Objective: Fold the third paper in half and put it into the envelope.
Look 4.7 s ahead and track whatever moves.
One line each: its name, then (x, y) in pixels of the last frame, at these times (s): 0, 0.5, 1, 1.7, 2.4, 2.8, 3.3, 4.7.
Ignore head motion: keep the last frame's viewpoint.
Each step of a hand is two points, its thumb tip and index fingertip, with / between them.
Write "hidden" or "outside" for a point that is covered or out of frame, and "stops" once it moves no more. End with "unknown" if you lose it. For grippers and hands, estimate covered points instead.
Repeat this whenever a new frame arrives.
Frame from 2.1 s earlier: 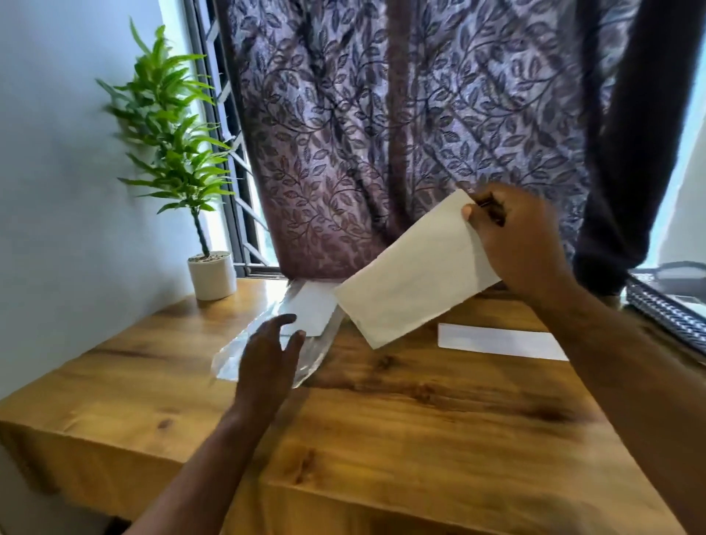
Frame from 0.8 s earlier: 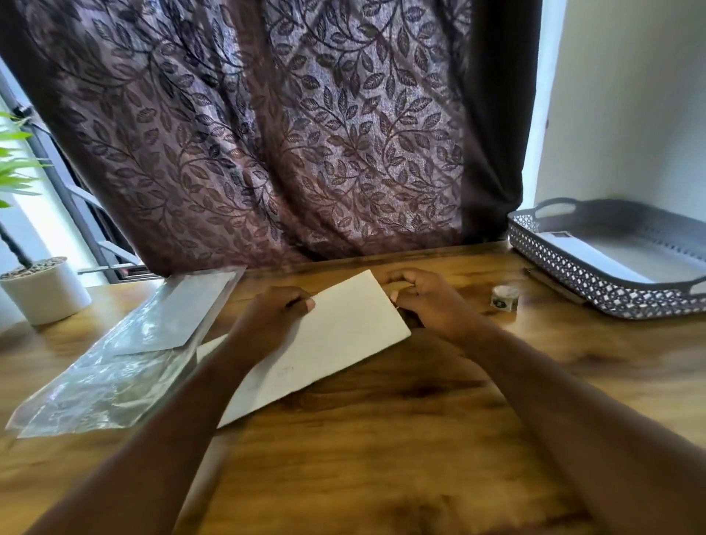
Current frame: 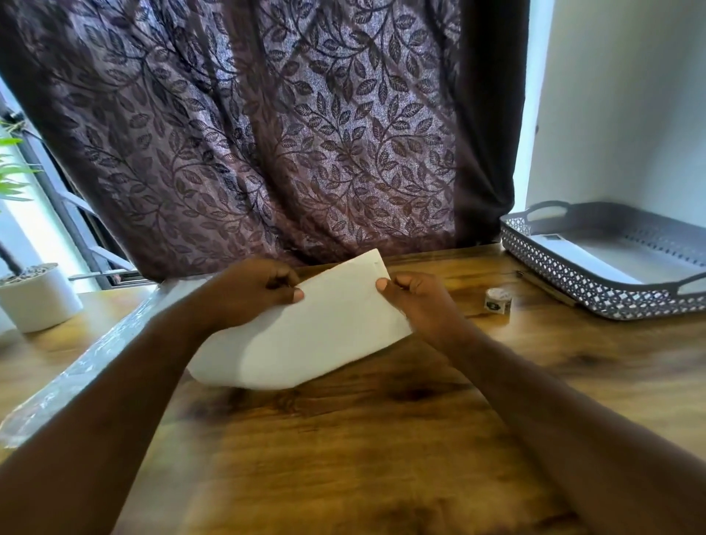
cream envelope: (303, 331) (304, 344) (324, 360) (310, 357) (318, 354) (310, 367) (315, 375) (313, 339)
left hand: (303, 294)/(302, 299) (304, 293)/(297, 306) (345, 307)/(344, 322) (326, 298)/(328, 306) (331, 302)/(328, 314) (329, 300)/(332, 303) (335, 300)/(339, 307) (330, 298)/(328, 288)
right hand: (378, 281)/(372, 294) (382, 313)/(363, 288) (378, 311)/(377, 301) (384, 335)/(377, 311) (390, 303)/(386, 280) (388, 314)/(387, 279) (386, 308)/(387, 288) (373, 305)/(361, 307)

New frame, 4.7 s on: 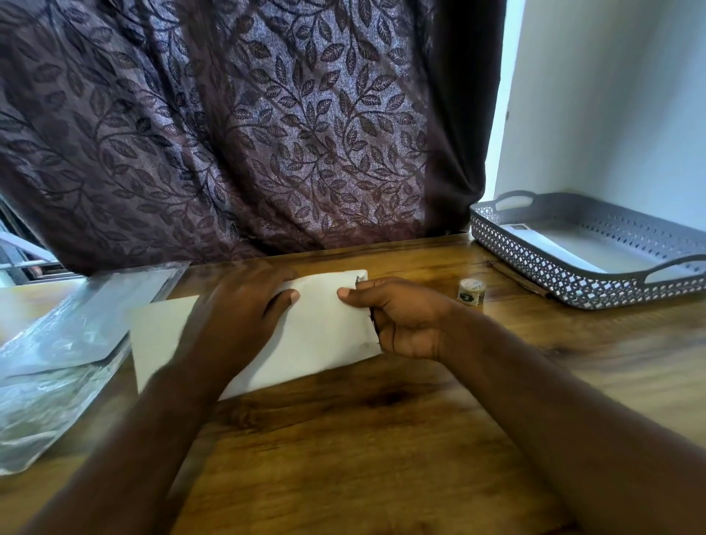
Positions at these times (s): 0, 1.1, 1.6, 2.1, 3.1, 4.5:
cream envelope: (270, 340) (292, 301) (265, 304) (248, 294) (273, 299) (316, 321)
folded white paper: hidden (385, 308) (348, 312) (364, 291) (366, 264) hidden
left hand: (291, 292)/(289, 280) (314, 331)/(300, 247) (298, 334)/(264, 245) (289, 326)/(244, 238) (312, 336)/(279, 242) (348, 359)/(337, 262)
right hand: (340, 299)/(326, 302) (389, 243)/(382, 267) (371, 316)/(387, 285) (405, 278)/(408, 270) (397, 244)/(380, 245) (382, 280)/(379, 274)

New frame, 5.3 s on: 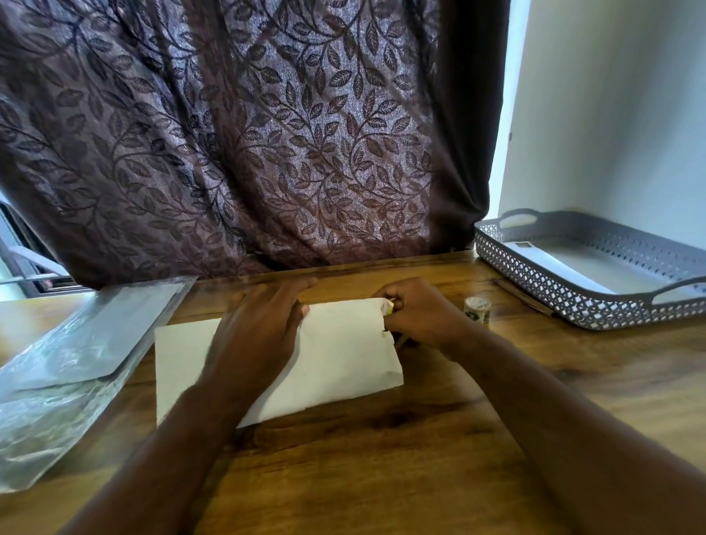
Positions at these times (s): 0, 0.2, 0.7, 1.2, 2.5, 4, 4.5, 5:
cream envelope: (293, 362) (293, 358) (282, 357) (314, 387) (306, 438) (329, 425) (317, 406) (343, 388)
left hand: (304, 308)/(311, 281) (295, 306)/(303, 277) (278, 303)/(286, 294) (318, 331)/(320, 336) (331, 325)/(329, 327) (326, 332)/(323, 322) (316, 324)/(322, 325) unknown
right hand: (371, 323)/(367, 310) (382, 315)/(369, 303) (370, 314)/(365, 313) (385, 308)/(382, 290) (341, 337)/(346, 342) (355, 343)/(347, 345) (368, 325)/(352, 321) (357, 282)/(340, 289)

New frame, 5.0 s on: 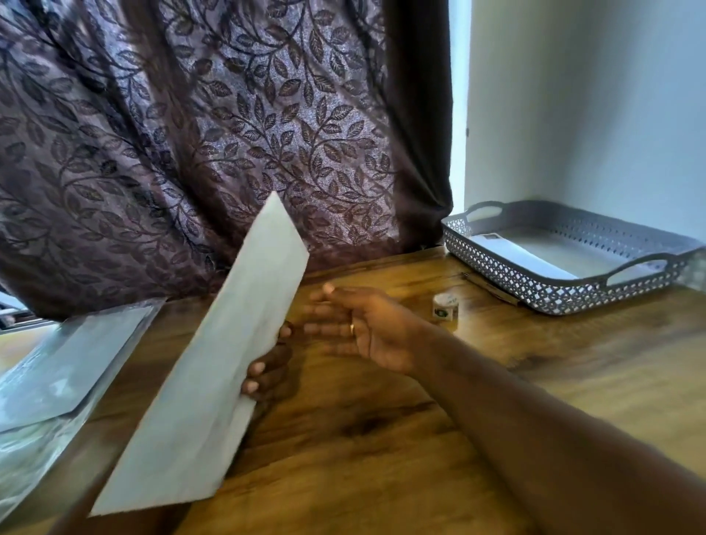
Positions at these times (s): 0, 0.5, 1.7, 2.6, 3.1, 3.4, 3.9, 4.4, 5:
cream envelope: (312, 399) (337, 379) (332, 404) stops
small roll of stamps: (445, 308) (445, 308) (443, 310) (334, 333) (330, 337) (333, 333) (333, 333) (423, 300) (437, 302)
right hand: (322, 290)/(306, 298) (346, 301)/(343, 305) (424, 280)/(419, 276) (337, 354)/(340, 343) (334, 355)/(340, 342) (335, 347)/(342, 343) (337, 349)/(343, 337) (412, 304)/(429, 280) (376, 299)/(384, 303)

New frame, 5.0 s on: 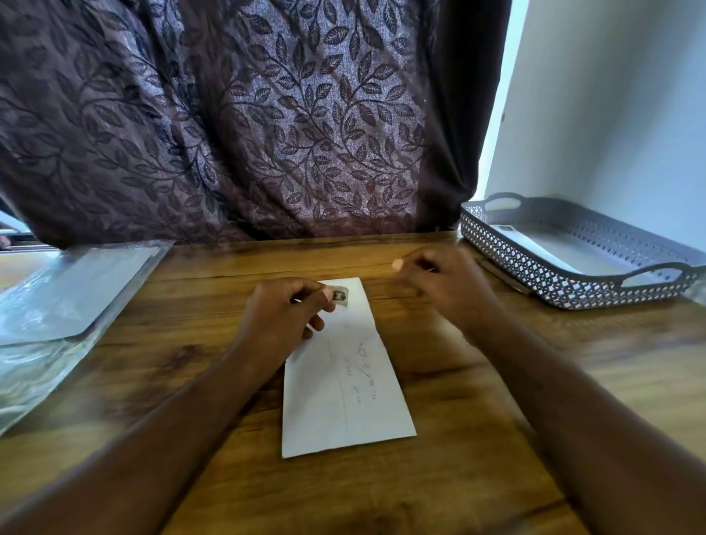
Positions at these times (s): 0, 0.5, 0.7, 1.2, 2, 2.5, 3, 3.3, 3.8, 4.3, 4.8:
cream envelope: (342, 359) (342, 359) (342, 359) (347, 384) (356, 406) stops
postage stamp: (339, 296) (345, 300) (354, 287) (327, 305) (343, 304) (341, 306) (347, 306) stops
left hand: (325, 290)/(333, 294) (331, 293)/(339, 295) (317, 288)/(315, 271) (302, 298)/(303, 282) (339, 320)/(331, 277) (335, 322)/(333, 290) (340, 321)/(339, 302) (339, 321)/(335, 303) (339, 324)/(338, 303) (340, 322)/(342, 309) (338, 322)/(347, 309)
right hand: (392, 267)/(398, 272) (350, 299)/(354, 302) (358, 284)/(358, 289) (331, 299)/(336, 303) (345, 298)/(361, 306) (345, 300)/(357, 310) (350, 300)/(366, 305) (352, 306)/(368, 305) (342, 291)/(367, 300) (350, 295)/(370, 292) (363, 298)/(371, 297)

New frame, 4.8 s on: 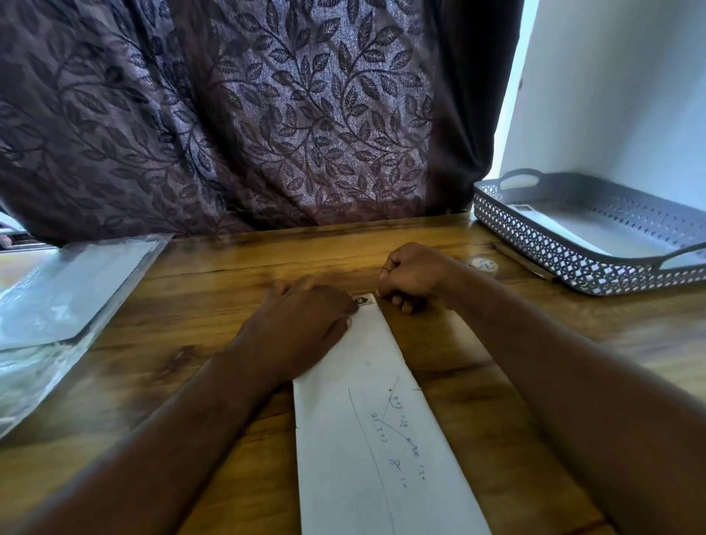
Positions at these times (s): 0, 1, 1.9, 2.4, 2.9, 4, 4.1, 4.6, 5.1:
cream envelope: (370, 406) (370, 406) (372, 399) (377, 391) (413, 364) (320, 267) (324, 271) (543, 204) (611, 208)
postage stamp: (363, 300) (359, 299) (350, 295) (349, 282) (381, 249) (276, 194) (280, 201) (477, 151) (579, 164)
left hand: (348, 315)/(358, 301) (351, 318)/(350, 302) (346, 323)/(326, 258) (321, 289)/(327, 283) (334, 287)/(345, 278) (297, 267)/(296, 255) (298, 268)/(299, 259) (492, 294)/(488, 291) (617, 312)/(620, 311)
right hand: (375, 288)/(384, 287) (371, 286)/(383, 282) (350, 301)/(356, 289) (352, 280)/(356, 280) (381, 252)/(382, 263) (386, 285)/(392, 283) (397, 290)/(399, 290) (627, 221)/(624, 220) (663, 220)/(657, 214)

